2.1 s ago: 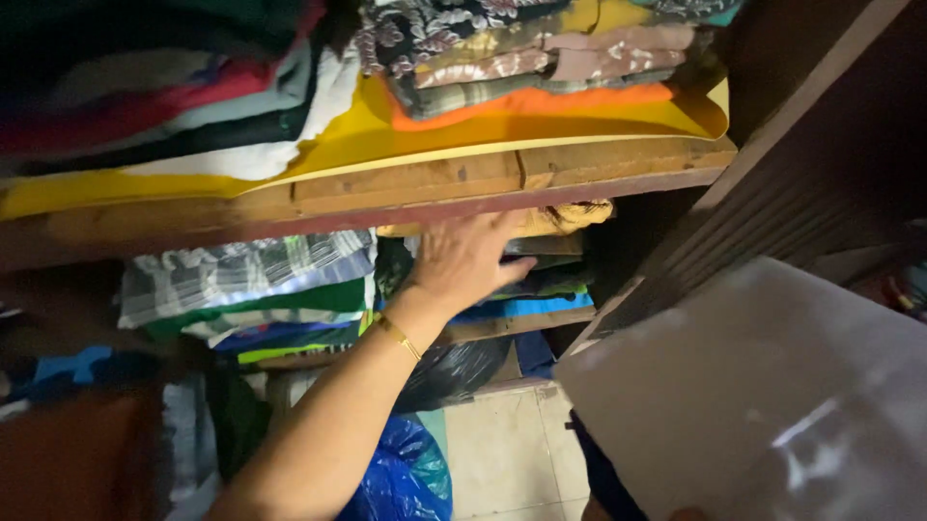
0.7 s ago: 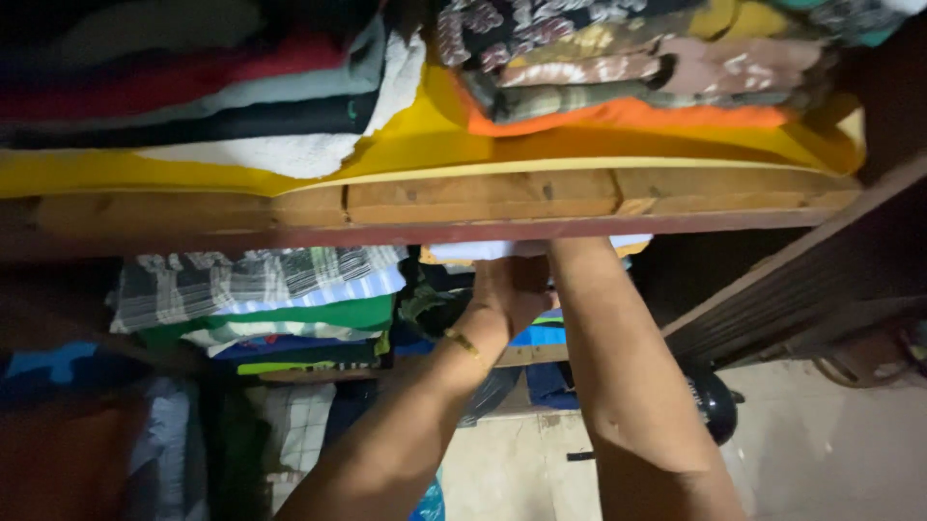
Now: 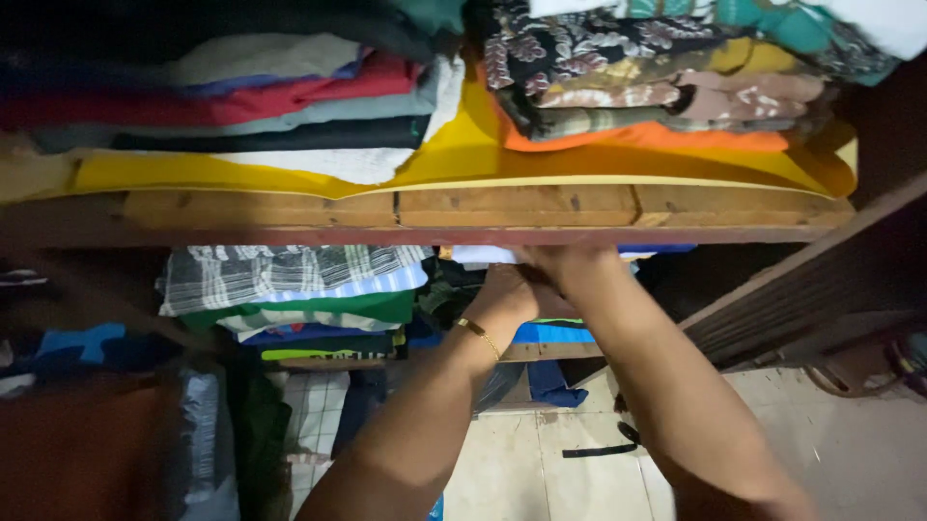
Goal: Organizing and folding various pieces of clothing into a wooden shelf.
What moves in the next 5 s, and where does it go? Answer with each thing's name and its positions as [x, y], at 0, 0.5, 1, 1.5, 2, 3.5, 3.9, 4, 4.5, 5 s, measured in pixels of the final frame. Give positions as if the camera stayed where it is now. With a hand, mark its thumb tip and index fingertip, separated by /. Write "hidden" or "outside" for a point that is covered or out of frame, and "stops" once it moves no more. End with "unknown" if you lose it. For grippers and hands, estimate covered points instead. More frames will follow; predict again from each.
folded pale lavender-white garment: [500, 255] [611, 265] [543, 248] [501, 237] [500, 251] stops
left hand: [584, 299]/[576, 240] [565, 286]/[557, 236] [538, 262]/[534, 245] [464, 224]/[411, 208] [462, 233]/[433, 205] outside outside outside outside outside
right hand: [502, 264]/[520, 211] [496, 237]/[507, 195] [518, 238]/[524, 189] [526, 230]/[522, 178] [543, 228]/[547, 177] outside outside outside outside outside

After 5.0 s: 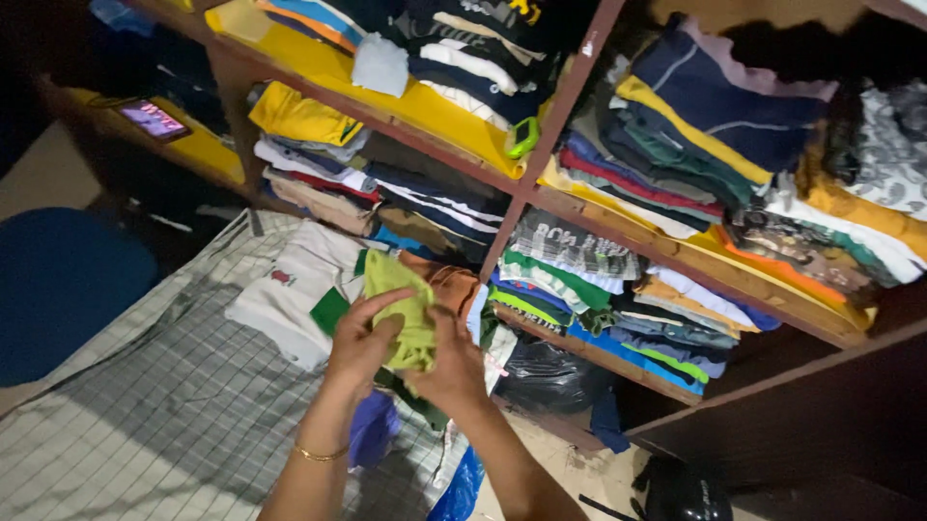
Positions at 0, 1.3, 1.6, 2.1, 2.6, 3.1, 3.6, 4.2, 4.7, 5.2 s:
lime green cloth: [400, 311] [806, 96] [823, 67] [770, 29] [696, 60] [712, 49] hidden hidden hidden hidden
left hand: [399, 324]/[404, 291] [699, 142]/[709, 105] [735, 154]/[765, 106] [735, 188]/[753, 142] [739, 187]/[746, 132] [728, 185]/[732, 128] [670, 185]/[696, 155] [394, 345]/[384, 310] [366, 415]/[355, 392] [361, 414]/[371, 396]
right hand: [411, 370]/[432, 310] [812, 139]/[821, 125] [866, 112]/[890, 75] [810, 66]/[855, 14] [708, 97]/[697, 73] [739, 50]/[755, 65] [752, 79]/[782, 43] [435, 326]/[432, 311] [380, 410]/[379, 394] [373, 397]/[382, 386]

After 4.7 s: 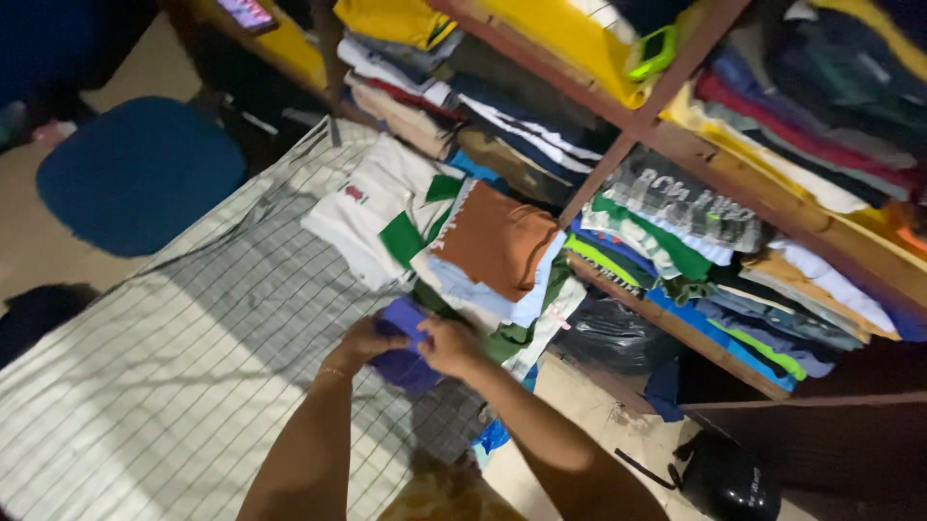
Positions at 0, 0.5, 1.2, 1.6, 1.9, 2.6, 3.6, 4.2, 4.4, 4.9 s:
purple and white folded cloth bundle: [406, 344] [418, 351] [602, 283] [883, 301] outside outside outside hidden hidden hidden
left hand: [406, 344]/[399, 320] [401, 346]/[413, 329] [592, 280]/[582, 242] [856, 317]/[850, 261] [901, 228]/outside [863, 106]/[838, 56] [832, 198]/[917, 155] [822, 197]/[912, 143] [820, 190]/[921, 135] [810, 174]/[921, 133]
right hand: [420, 343]/[421, 328] [415, 330]/[425, 321] [567, 338]/[631, 255] [794, 311]/[886, 296] outside outside outside outside outside outside

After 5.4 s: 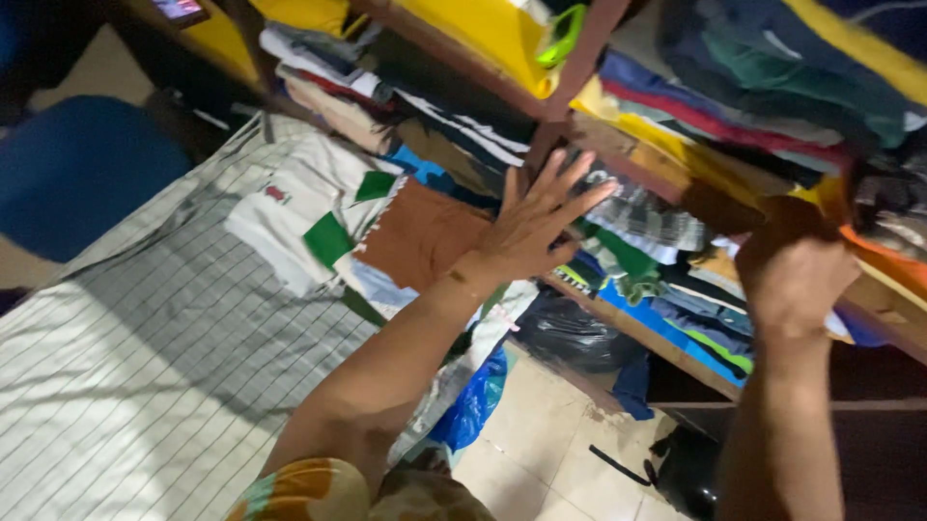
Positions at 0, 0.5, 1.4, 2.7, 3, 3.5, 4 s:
left hand: [569, 245]/[612, 189] [385, 306]/[374, 250] [328, 421]/[318, 386] outside/[174, 455] outside/[172, 456] outside/[173, 466] [97, 508]/[112, 448]
right hand: [761, 226]/[775, 226] [432, 292]/[425, 268] [389, 370]/[384, 342] [327, 434]/[339, 406] [304, 457]/[317, 430] [290, 471]/[305, 449] [181, 483]/[217, 446]

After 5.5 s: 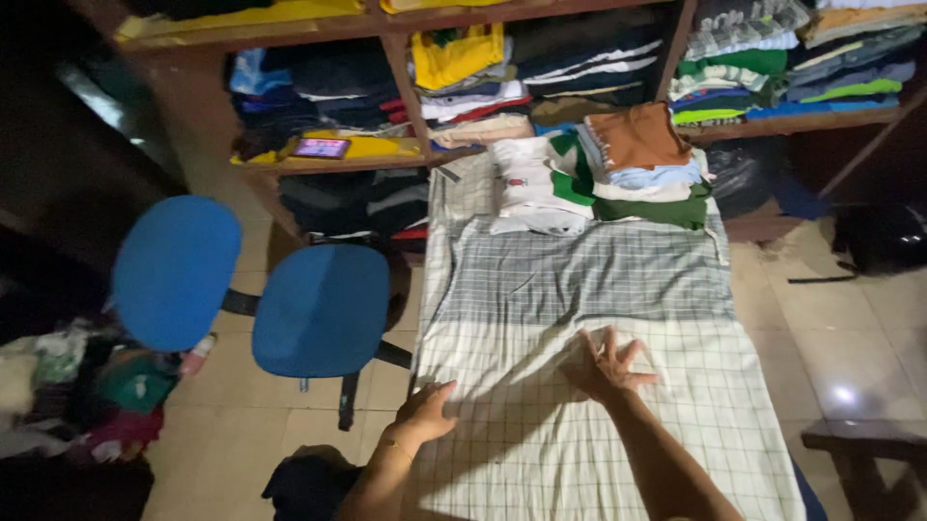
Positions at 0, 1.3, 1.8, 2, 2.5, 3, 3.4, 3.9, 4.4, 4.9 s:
left hand: [453, 418]/[452, 378] [458, 302]/[470, 265] [455, 294]/[472, 259] [454, 281]/[470, 259] [469, 243]/[479, 233] [495, 103]/[501, 95] [526, 81]/[533, 74] [525, 74]/[530, 57] [519, 69]/[528, 54] [517, 68]/[527, 51]
right hand: [559, 369]/[582, 332] [479, 306]/[501, 286] [530, 336]/[562, 325] [535, 336]/[568, 328] [538, 296]/[557, 299] [514, 166]/[521, 165] [524, 80]/[525, 78] [543, 90]/[543, 84] [537, 76]/[543, 69] [533, 82]/[535, 84]

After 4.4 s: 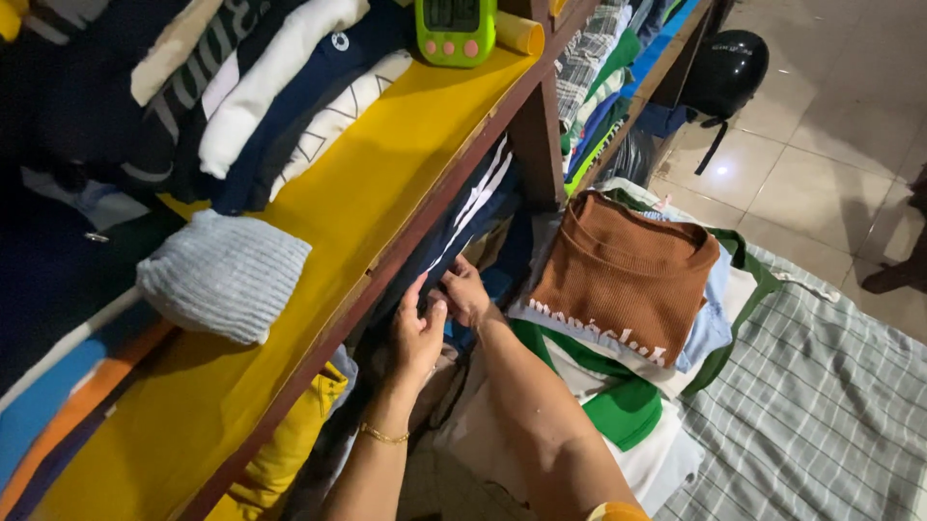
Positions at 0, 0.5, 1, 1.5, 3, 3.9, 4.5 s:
left hand: [445, 304]/[428, 270] [451, 314]/[436, 277] [466, 336]/[460, 298] [465, 345]/[458, 304] [460, 349]/[461, 312] [441, 386]/[408, 339] [391, 369]/[346, 339]
right hand: [439, 264]/[434, 247] [433, 269]/[433, 265] [454, 253]/[451, 249] [465, 254]/[471, 245] [526, 213]/[520, 219] [439, 246]/[446, 200] [381, 382]/[393, 354]

